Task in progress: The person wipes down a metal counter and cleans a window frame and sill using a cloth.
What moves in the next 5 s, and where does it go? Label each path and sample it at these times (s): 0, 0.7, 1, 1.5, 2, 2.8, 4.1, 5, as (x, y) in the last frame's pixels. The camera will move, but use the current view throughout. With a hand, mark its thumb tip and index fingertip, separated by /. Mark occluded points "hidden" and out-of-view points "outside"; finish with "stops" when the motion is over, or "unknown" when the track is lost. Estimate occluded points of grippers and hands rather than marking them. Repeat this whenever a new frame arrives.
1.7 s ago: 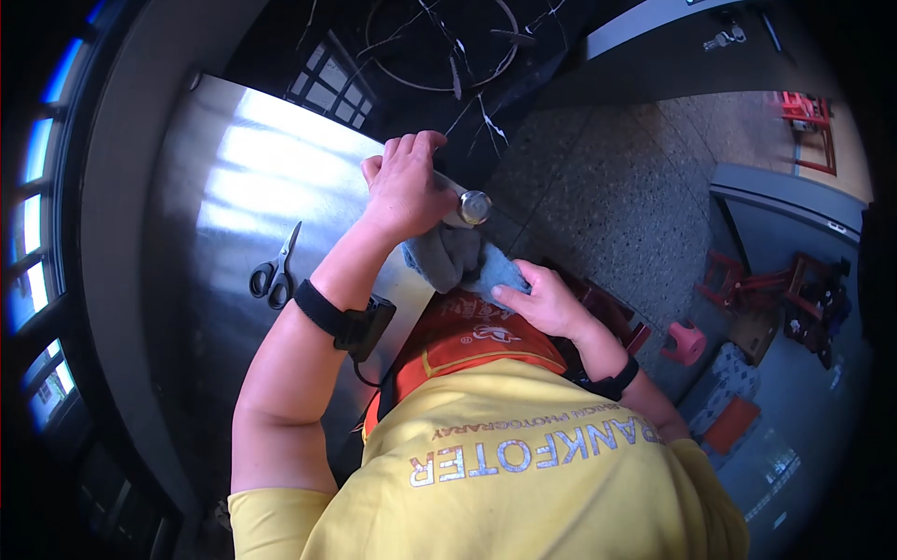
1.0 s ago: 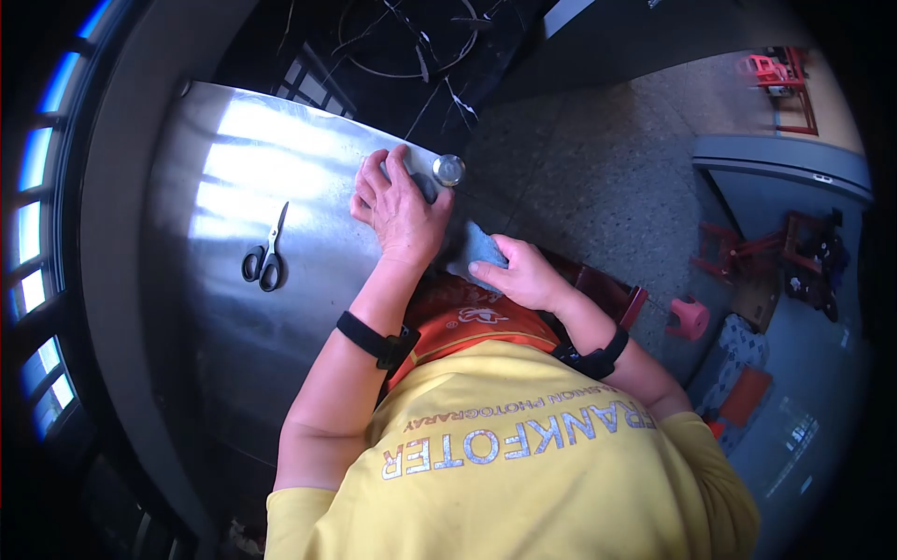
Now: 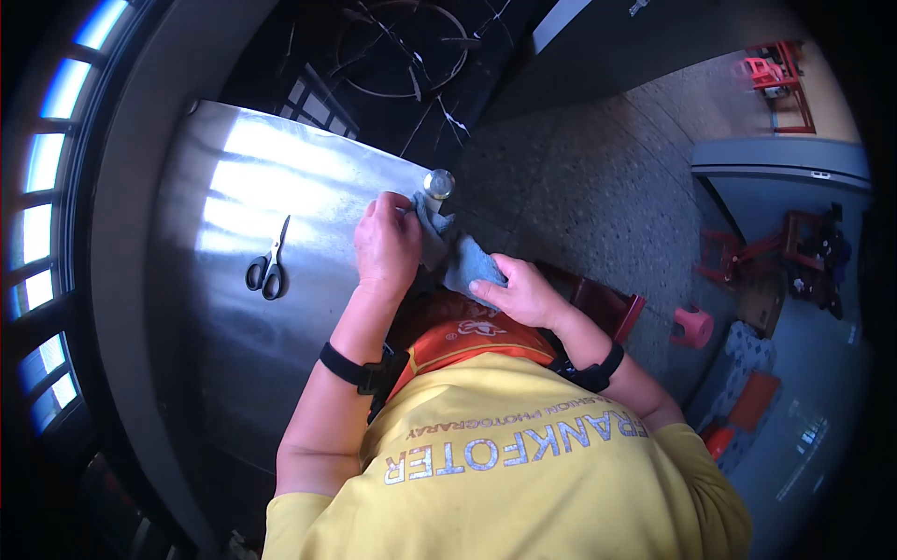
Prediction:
blue-grey cleaning cloth: (451, 249) (456, 253) (457, 253) (446, 260) (437, 232) (434, 242) (280, 165) (93, 145)
left hand: (416, 218)/(403, 207) (435, 215)/(423, 187) (435, 220)/(425, 197) (426, 228)/(429, 213) (409, 186)/(391, 162) (413, 190)/(401, 163) (259, 321)/(252, 314) (272, 317)/(264, 312)
right hand: (474, 286)/(478, 277) (467, 286)/(474, 274) (465, 289)/(474, 279) (464, 297)/(470, 285) (458, 293)/(463, 279) (463, 294)/(470, 281) (238, 149)/(212, 132) (111, 151)/(109, 155)

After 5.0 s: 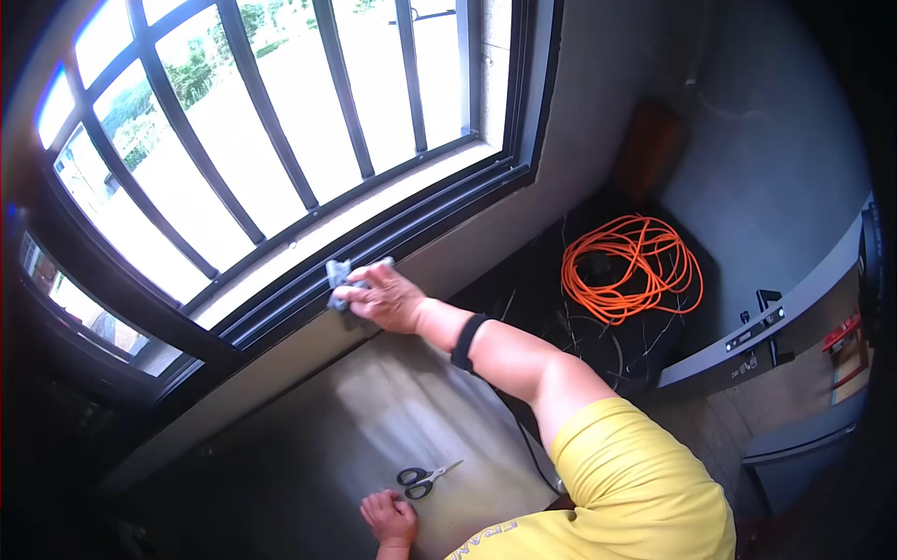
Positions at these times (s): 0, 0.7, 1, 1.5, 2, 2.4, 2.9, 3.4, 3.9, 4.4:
blue-grey cleaning cloth: (348, 281) (297, 300) (453, 191) (437, 193) (494, 183) (402, 211) (473, 139) (489, 170) (358, 248) (407, 224)
right hand: (363, 309)/(357, 305) (305, 304)/(313, 290) (457, 165)/(467, 163) (438, 198)/(448, 197) (479, 154)/(503, 145) (398, 228)/(412, 222) (478, 139)/(485, 125) (488, 182)/(499, 177) (352, 272)/(353, 259) (376, 192)/(397, 177)

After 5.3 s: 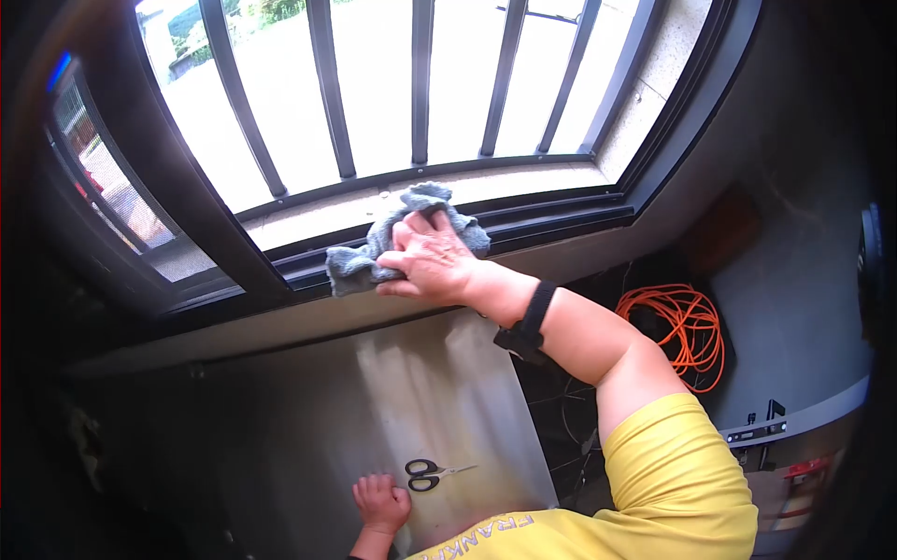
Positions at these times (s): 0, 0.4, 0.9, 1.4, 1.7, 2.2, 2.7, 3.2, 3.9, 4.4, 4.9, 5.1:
blue-grey cleaning cloth: (399, 235) (550, 212) (632, 198) (642, 312) (625, 188) (622, 202) (441, 156) (477, 182) (454, 186) (408, 175) (296, 211) (296, 211)
black-framed sliding window screen: (126, 189) (126, 189) (126, 189) (126, 189) (126, 189) (126, 189) (126, 189) (126, 189) (126, 189) (126, 189) (76, 251) (43, 284)
left hand: (393, 491)/(391, 486) (393, 490)/(392, 487) (392, 491)/(390, 488) (392, 491)/(389, 488) (397, 488)/(388, 468) (394, 490)/(390, 487) (395, 490)/(389, 487) (396, 487)/(384, 470) (395, 489)/(383, 471) (396, 491)/(391, 485) stops
right hand: (384, 293)/(389, 264) (568, 242)/(547, 230) (618, 214)/(621, 208) (650, 299)/(653, 290) (635, 208)/(632, 198) (622, 225)/(621, 209) (439, 150)/(443, 130) (477, 175)/(487, 176) (476, 168)/(470, 164) (371, 208)/(395, 212) (260, 196)/(239, 214) (185, 223)/(189, 232)

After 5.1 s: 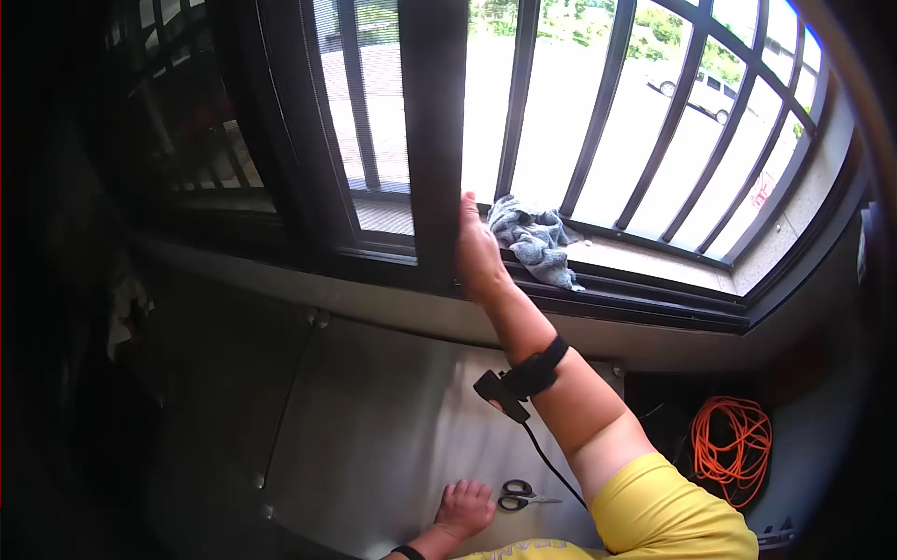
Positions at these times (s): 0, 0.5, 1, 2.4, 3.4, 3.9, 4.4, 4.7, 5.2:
blue-grey cleaning cloth: (533, 238) (506, 218) hidden (419, 231) (579, 240) (686, 269) (455, 230) (391, 241) (595, 272)
right hand: (470, 186)/(439, 193) (488, 237)/(493, 226) (343, 209)/(345, 208) (410, 255)/(429, 245) (572, 270)/(576, 272) (683, 260)/(687, 262) (385, 216)/(396, 219) (356, 271)/(371, 260) (585, 287)/(595, 285)

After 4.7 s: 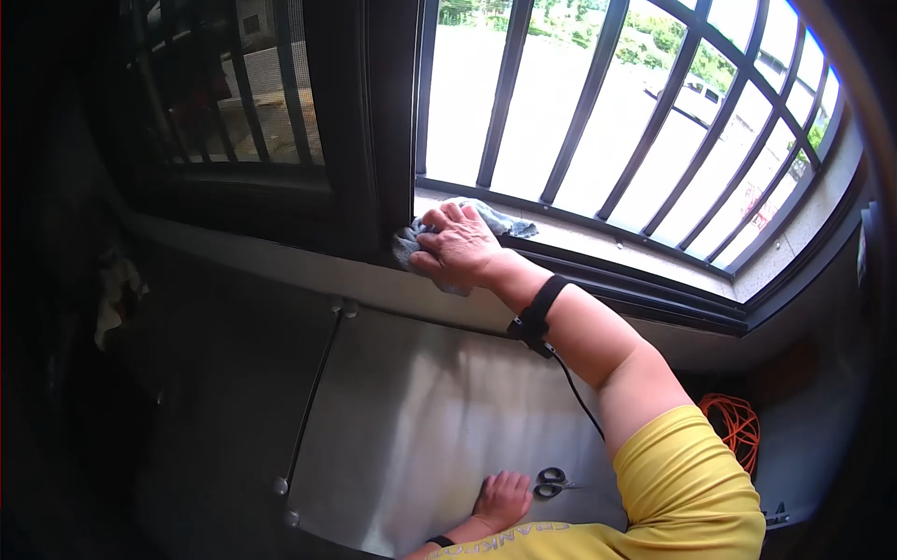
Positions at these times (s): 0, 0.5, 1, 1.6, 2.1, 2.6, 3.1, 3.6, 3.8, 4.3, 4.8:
blue-grey cleaning cloth: (455, 231) (633, 274) (464, 228) (518, 231) (479, 231) (640, 267) (629, 279) (634, 282) (634, 282) (634, 282) (627, 267)
right hand: (417, 261)/(427, 249) (625, 287)/(632, 285) (385, 276)/(394, 251) (461, 276)/(465, 271) (426, 285)/(439, 262) (616, 298)/(621, 290) (655, 290)/(644, 279) (656, 289)/(661, 292) (652, 287)/(660, 291) (752, 234)/(751, 238) (627, 293)/(621, 289)

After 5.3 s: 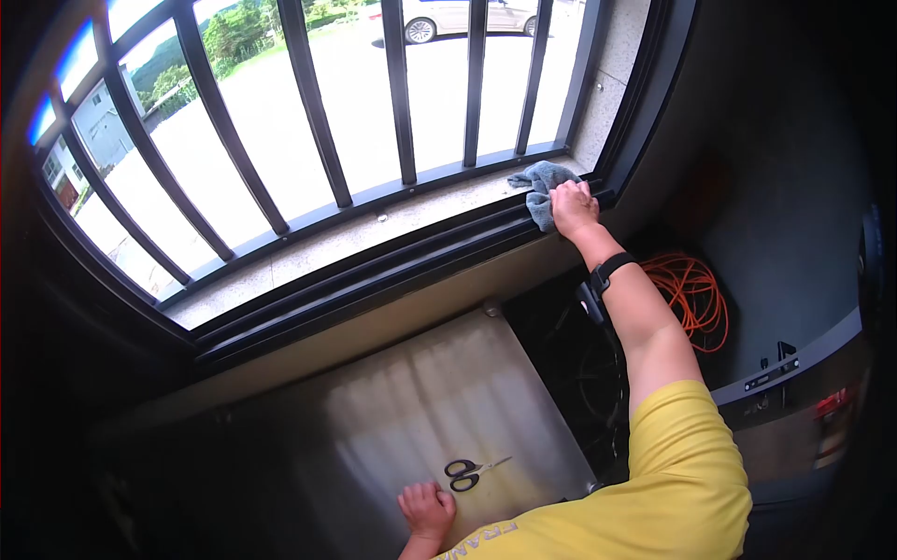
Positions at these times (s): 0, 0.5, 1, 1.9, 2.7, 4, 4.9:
blue-grey cleaning cloth: (544, 190) (297, 264) (246, 232) (205, 315) (210, 317) (202, 313) (271, 280)
right hand: (549, 189)/(557, 195) (271, 226)/(295, 186) (225, 195)/(245, 188) (189, 365)/(178, 362) (184, 366)/(184, 362) (202, 391)/(185, 369) (317, 305)/(294, 324)

